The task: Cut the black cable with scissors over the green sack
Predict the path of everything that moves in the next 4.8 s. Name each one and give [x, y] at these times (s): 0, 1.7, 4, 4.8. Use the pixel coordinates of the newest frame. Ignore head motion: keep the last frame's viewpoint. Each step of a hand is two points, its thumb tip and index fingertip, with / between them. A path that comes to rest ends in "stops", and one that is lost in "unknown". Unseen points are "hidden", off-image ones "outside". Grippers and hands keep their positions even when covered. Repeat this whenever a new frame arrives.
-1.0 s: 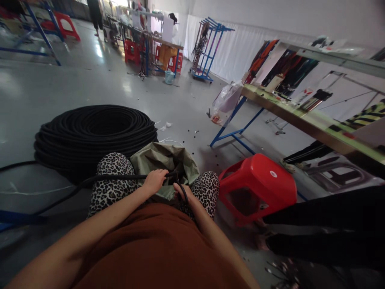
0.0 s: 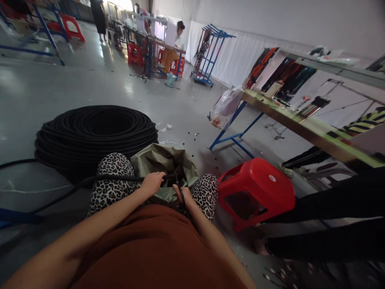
black cable: [128, 178] [128, 181] [122, 188] [122, 188]
left hand: [161, 180]/[165, 177] [167, 188]/[171, 186] [160, 178]/[164, 175] [160, 178]/[165, 172]

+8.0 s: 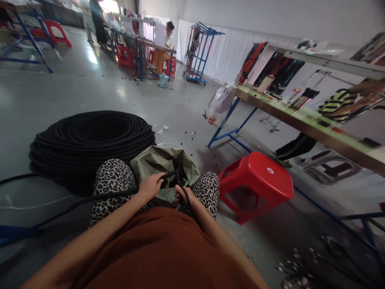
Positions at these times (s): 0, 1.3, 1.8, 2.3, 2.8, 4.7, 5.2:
black cable: [124, 193] [124, 193] [124, 193] [124, 193] [123, 193] [108, 200] [109, 198]
black-handled scissors: [182, 188] hidden [180, 190] [179, 190] [179, 191] hidden [168, 188]
left hand: [161, 180]/[165, 174] [162, 184]/[167, 179] [162, 183]/[166, 178] [161, 183]/[165, 179] [160, 183]/[164, 180] [145, 176]/[148, 171] [148, 176]/[152, 170]

